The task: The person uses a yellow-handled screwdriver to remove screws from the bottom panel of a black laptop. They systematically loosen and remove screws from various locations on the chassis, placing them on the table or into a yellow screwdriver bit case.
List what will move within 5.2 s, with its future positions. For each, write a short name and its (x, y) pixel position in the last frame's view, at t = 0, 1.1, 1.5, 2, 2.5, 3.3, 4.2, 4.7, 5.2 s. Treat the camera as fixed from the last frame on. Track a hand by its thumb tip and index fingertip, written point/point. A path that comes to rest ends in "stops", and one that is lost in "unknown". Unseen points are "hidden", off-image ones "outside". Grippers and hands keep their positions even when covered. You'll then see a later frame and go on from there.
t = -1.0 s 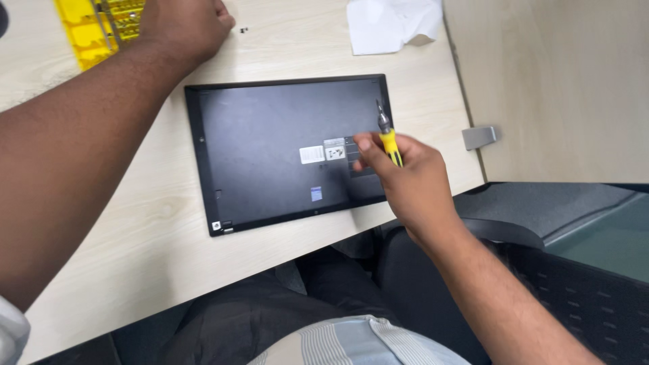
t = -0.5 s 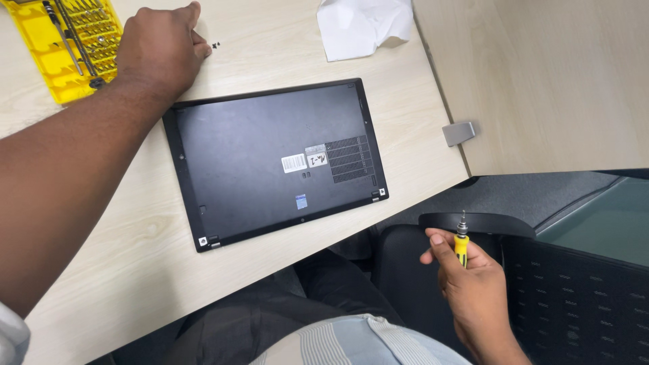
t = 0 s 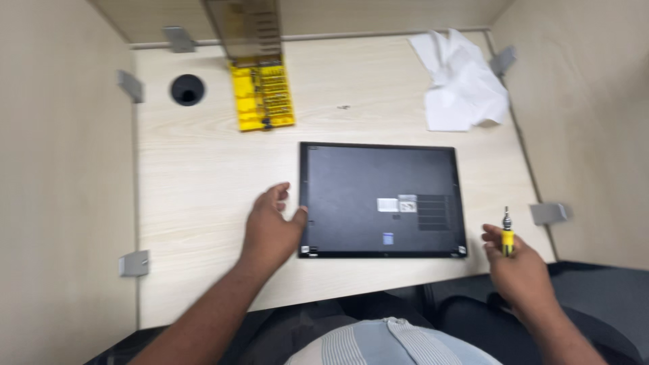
yellow-handled screwdriver: (507, 235) (466, 237) (459, 253) (442, 279) (439, 269) (442, 260) (426, 260) (453, 260) (443, 262)
left hand: (305, 205)/(285, 181) (277, 258)/(259, 250) (278, 269)/(260, 258) (281, 306)/(261, 260) (281, 306)/(261, 259) (287, 267)/(265, 254) (292, 268)/(264, 262) (286, 266)/(269, 258) (289, 270)/(265, 250)
right hand: (488, 243)/(485, 230) (452, 255)/(438, 252) (441, 268)/(431, 263) (432, 276)/(441, 279) (431, 269)/(438, 274) (424, 266)/(431, 260) (410, 272)/(428, 258) (449, 259)/(447, 263) (441, 262)/(442, 276)

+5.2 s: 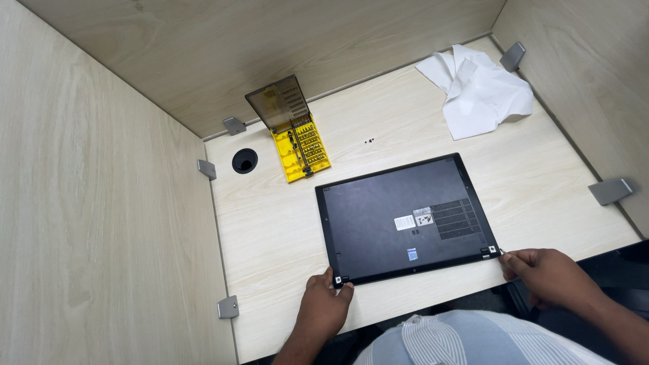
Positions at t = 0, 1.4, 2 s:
yellow-handled screwdriver: (510, 261) (510, 269) (504, 273)
right hand: (507, 260)/(514, 277) (510, 262)/(512, 275) (499, 270)/(494, 278)

